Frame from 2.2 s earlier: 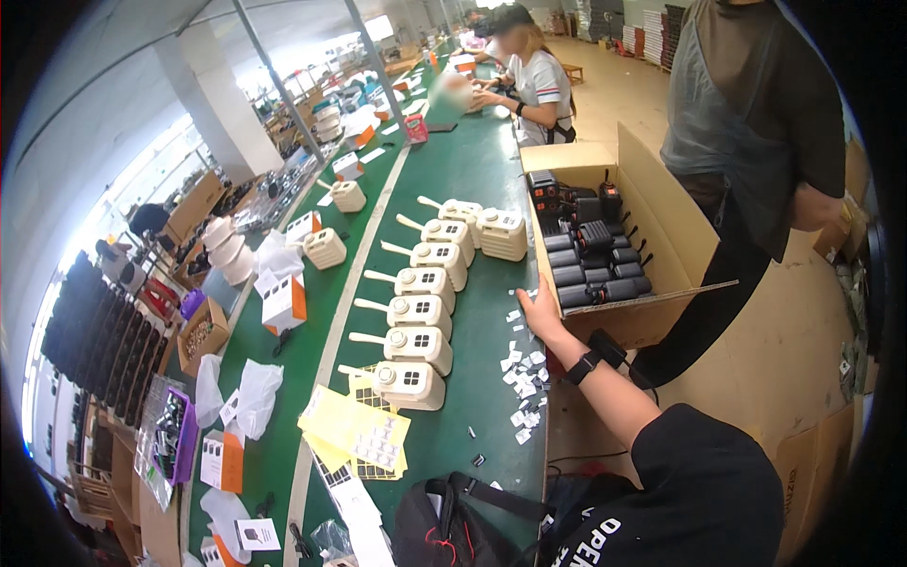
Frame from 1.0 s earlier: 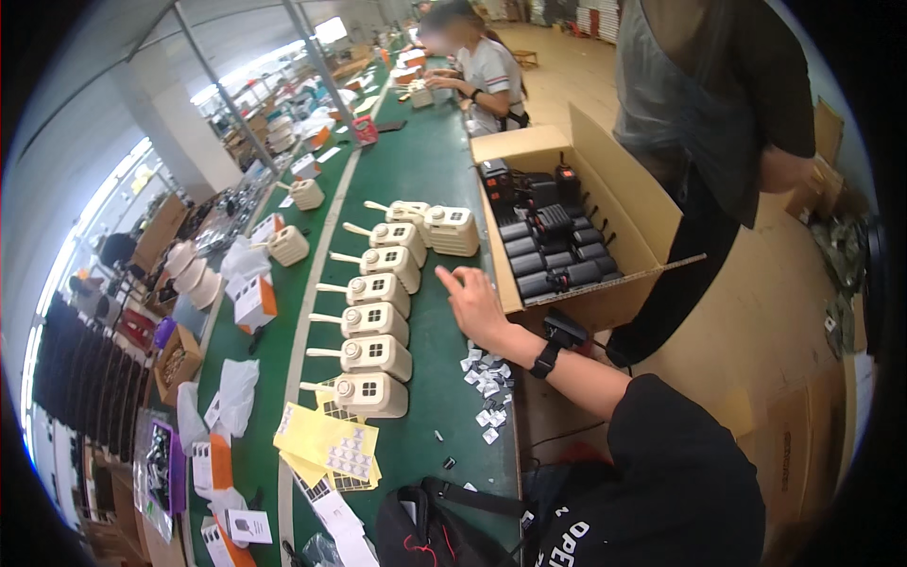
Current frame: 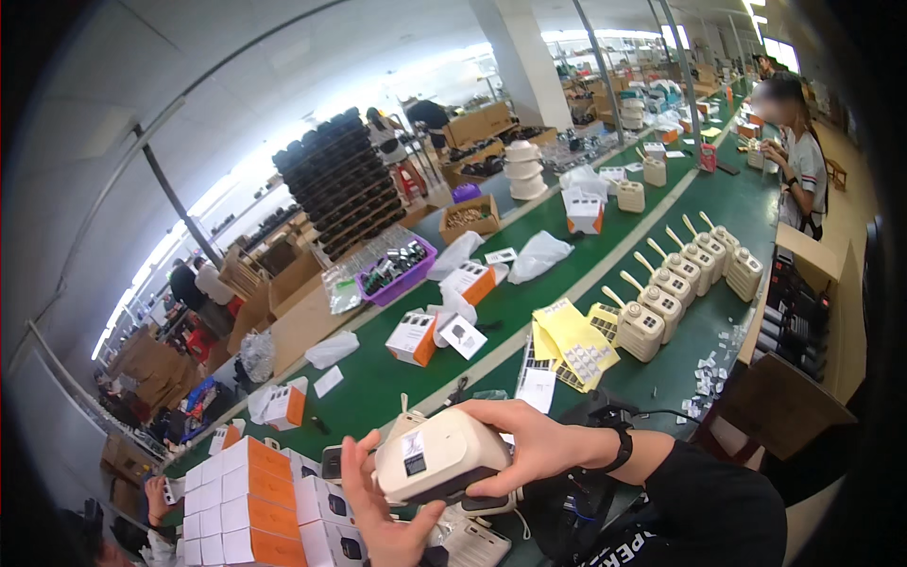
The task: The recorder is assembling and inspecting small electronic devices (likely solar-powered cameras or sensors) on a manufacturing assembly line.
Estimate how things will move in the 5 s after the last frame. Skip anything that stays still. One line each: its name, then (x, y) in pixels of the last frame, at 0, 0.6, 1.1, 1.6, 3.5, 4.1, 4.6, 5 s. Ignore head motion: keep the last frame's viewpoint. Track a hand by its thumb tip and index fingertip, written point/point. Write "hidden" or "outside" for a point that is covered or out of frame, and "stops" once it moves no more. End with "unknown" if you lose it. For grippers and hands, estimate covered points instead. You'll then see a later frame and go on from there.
cream portable speaker with strap: (442, 456) hidden hidden hidden (396, 421) (384, 436) (412, 388) (426, 364)
left hand: (441, 494)/(359, 446) (423, 480)/(363, 435) (418, 502)/(370, 467) (405, 515)/(355, 469) (431, 484)/(360, 461) (384, 497)/(373, 443) (379, 503)/(388, 448) (364, 479)/(351, 454)
right hand: (471, 486)/(443, 414) (444, 480)/(423, 404) (478, 499)/(446, 433) (448, 488)/(430, 426) (448, 479)/(420, 418) (440, 500)/(412, 506) (455, 410)/(445, 357) (569, 364)/(580, 326)

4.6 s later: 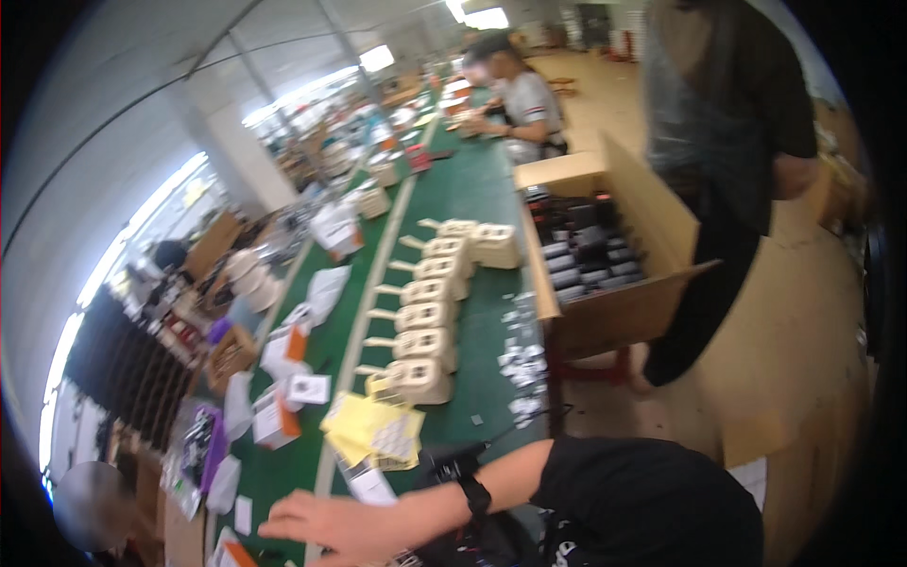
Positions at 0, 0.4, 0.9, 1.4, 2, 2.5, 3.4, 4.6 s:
cream portable speaker with strap: outside (260, 548) (264, 512) (280, 439) stops
right hand: outside/(268, 532) (389, 456)/(376, 414) (282, 522)/(278, 489) (289, 436)/(272, 412) outside/(268, 565) outside/(237, 539) outside outside

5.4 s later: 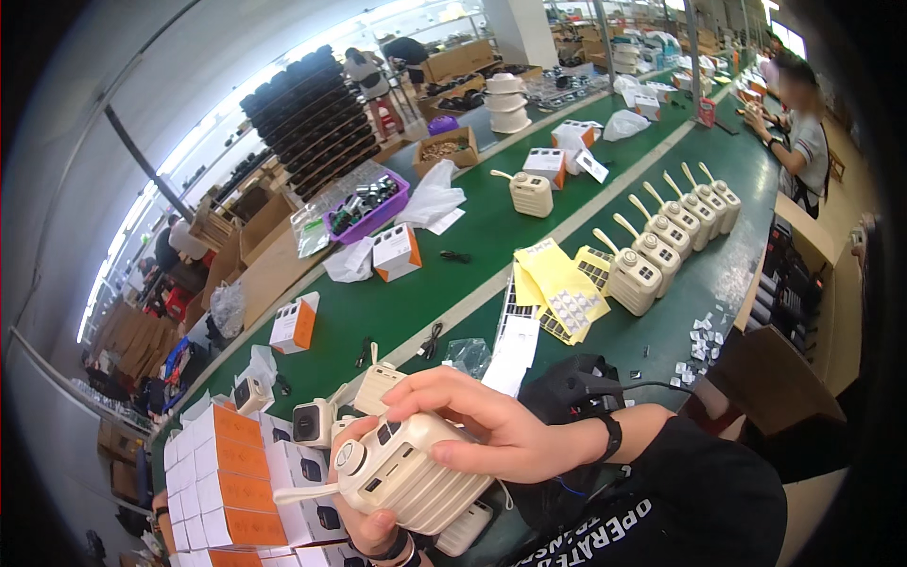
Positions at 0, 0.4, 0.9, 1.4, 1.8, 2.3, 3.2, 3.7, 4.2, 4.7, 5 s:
cream portable speaker with strap: (414, 475) (435, 467) (439, 473) (446, 477) (437, 484) (422, 474) (447, 261) (478, 233) stops
cream portable speaker with strap: (252, 395) (252, 395) (252, 395) (252, 395) (252, 395) (252, 395) (252, 395) (231, 383) (236, 376) (148, 494) (394, 499)
left hand: (380, 510)/(355, 419) (390, 499)/(376, 418) (407, 499)/(381, 418) (420, 504)/(388, 424) (361, 515)/(365, 429) (370, 497)/(365, 423) outside/(472, 525) outside/(412, 548) outside/(395, 555) (326, 549)/(282, 495) (435, 518)/(401, 446)
right hand: (439, 454)/(394, 405) (437, 391)/(424, 415) (436, 413)/(416, 419) (439, 424)/(446, 436) (455, 396)/(418, 435) (440, 453)/(383, 423) (430, 267)/(454, 241) (299, 368)/(324, 352) (293, 367)/(318, 345) (327, 377)/(310, 327) (488, 471)/(427, 427)

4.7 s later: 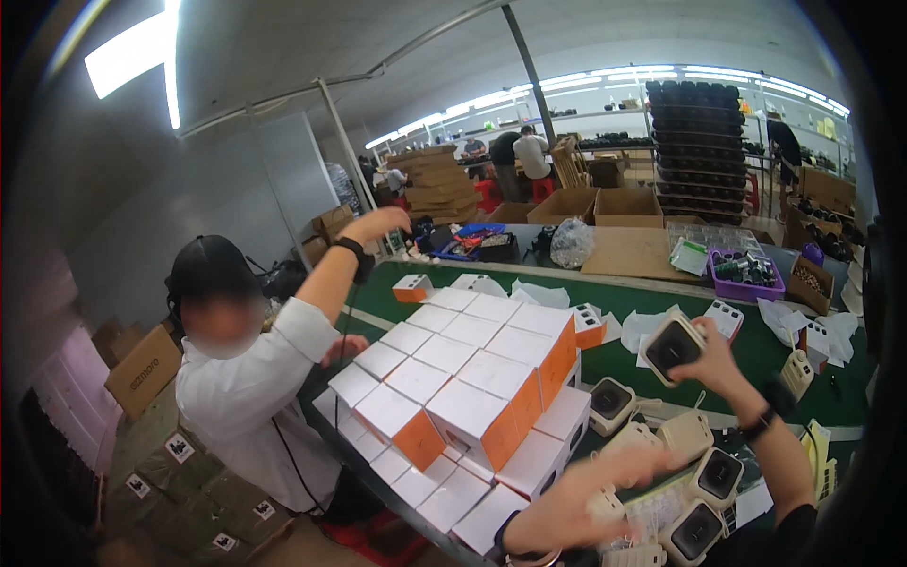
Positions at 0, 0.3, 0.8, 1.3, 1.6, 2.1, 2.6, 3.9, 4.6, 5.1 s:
cream portable speaker with strap: (676, 349) (770, 526) hidden hidden hidden hidden (820, 468) (764, 394) (793, 386) (817, 389)
cream portable speaker with strap: (717, 476) (717, 476) (717, 476) (717, 476) (717, 476) (717, 476) (717, 476) (717, 476) (702, 468) (804, 472)
left hand: (643, 530)/(671, 454) (728, 559)/(780, 486) outside/(785, 509) (760, 472)/(750, 440) (753, 466)/(738, 424) (771, 478)/(752, 425) (739, 485)/(732, 438) (741, 459)/(730, 385) (712, 491)/(708, 456) (798, 499)/(783, 418)
right hand: (673, 377)/(693, 327) (744, 552)/(789, 486) unknown

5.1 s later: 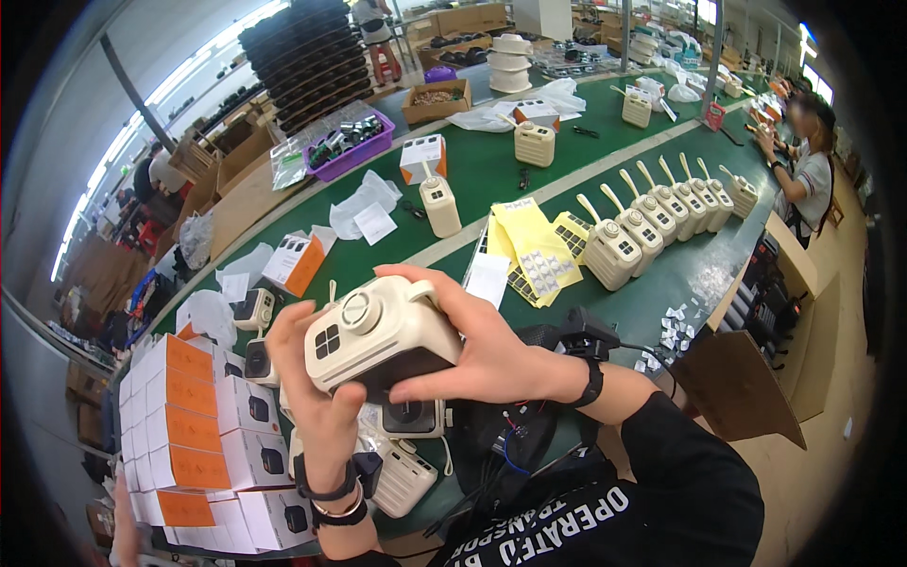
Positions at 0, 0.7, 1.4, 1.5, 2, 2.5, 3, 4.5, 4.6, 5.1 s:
cream portable speaker with strap: (383, 340) (364, 382) (353, 333) (357, 315) (343, 383) (553, 294) (722, 244) stops
cream portable speaker with strap: (254, 308) (254, 308) (254, 308) (254, 308) (254, 308) (254, 308) (254, 308) (369, 431) (383, 396) (400, 392)
left hand: (371, 391)/(310, 312) (282, 377)/(313, 339) (290, 359)/(272, 319) (336, 381)/(313, 330) (332, 447)/(328, 367) (337, 388)/(312, 331) (316, 392)/(288, 334) (391, 422)/(348, 336) (384, 409)/(319, 330) (374, 424)/(330, 365)
right hand: (400, 397)/(386, 269) (399, 326)/(361, 319) (392, 401)/(375, 283) (391, 381)/(380, 290) (419, 400)/(388, 305) (554, 329)/(573, 275) (716, 254)/(742, 248) (446, 416)/(356, 374) (455, 384)/(417, 274) (440, 427)/(397, 300)

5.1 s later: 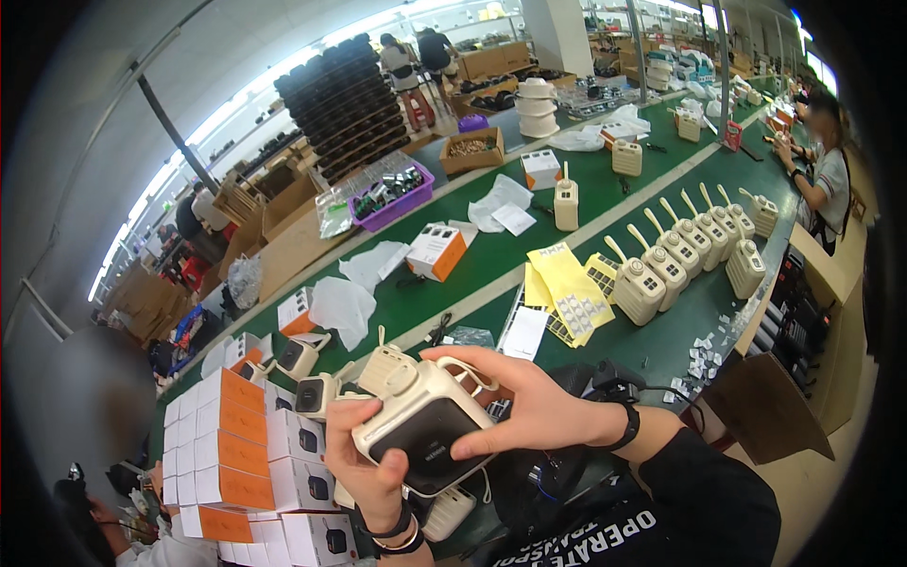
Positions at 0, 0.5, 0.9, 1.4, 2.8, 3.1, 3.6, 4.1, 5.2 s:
cream portable speaker with strap: (425, 428) (417, 427) (399, 407) (420, 395) (367, 405) (362, 409) (361, 416) (358, 412) (399, 366)
left hand: (404, 453)/(372, 405) (373, 428)/(368, 392) (334, 402)/(373, 379) (356, 431)/(377, 376) (350, 416)/(333, 379) (366, 428)/(311, 392) (342, 423)/(318, 390) (342, 420)/(318, 390) (361, 413)/(321, 378)
right hand: (459, 457)/(428, 354) (440, 427)/(421, 356) (439, 401)/(418, 339) (437, 434)/(427, 358) (375, 429)/(373, 358) (369, 389)/(355, 371) (359, 383)/(349, 367) (364, 389)/(350, 371) (388, 322)/(409, 329)

